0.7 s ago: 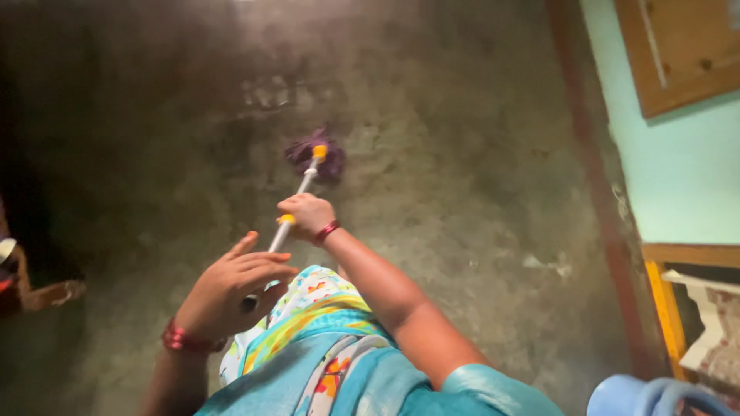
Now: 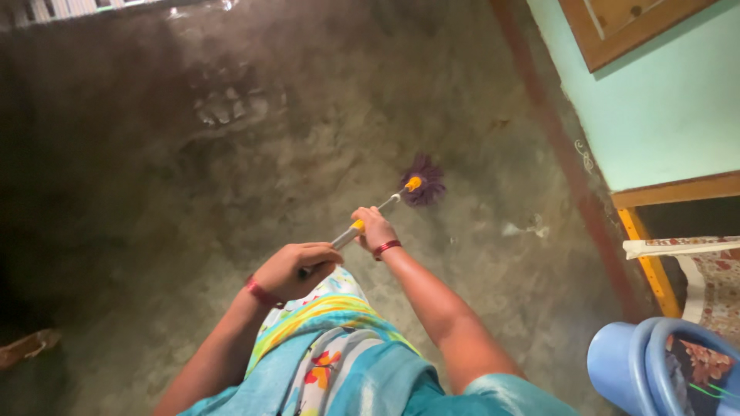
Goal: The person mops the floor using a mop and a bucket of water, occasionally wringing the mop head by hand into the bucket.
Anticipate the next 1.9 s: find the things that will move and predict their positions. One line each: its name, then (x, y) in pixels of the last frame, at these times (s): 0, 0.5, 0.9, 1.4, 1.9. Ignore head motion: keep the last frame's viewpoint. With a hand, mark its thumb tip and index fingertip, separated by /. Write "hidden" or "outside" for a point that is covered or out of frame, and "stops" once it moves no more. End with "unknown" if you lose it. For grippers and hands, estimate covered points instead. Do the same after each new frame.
mop with purple head and metal handle: (358, 225) (166, 366) (153, 362) (332, 224) (425, 242)
left hand: (333, 267)/(339, 265) outside outside (334, 292)/(331, 271) (392, 283)/(394, 266)
right hand: (356, 233)/(356, 219) (172, 357)/(175, 346) (155, 354)/(167, 339) (318, 220)/(326, 215) (412, 245)/(417, 230)

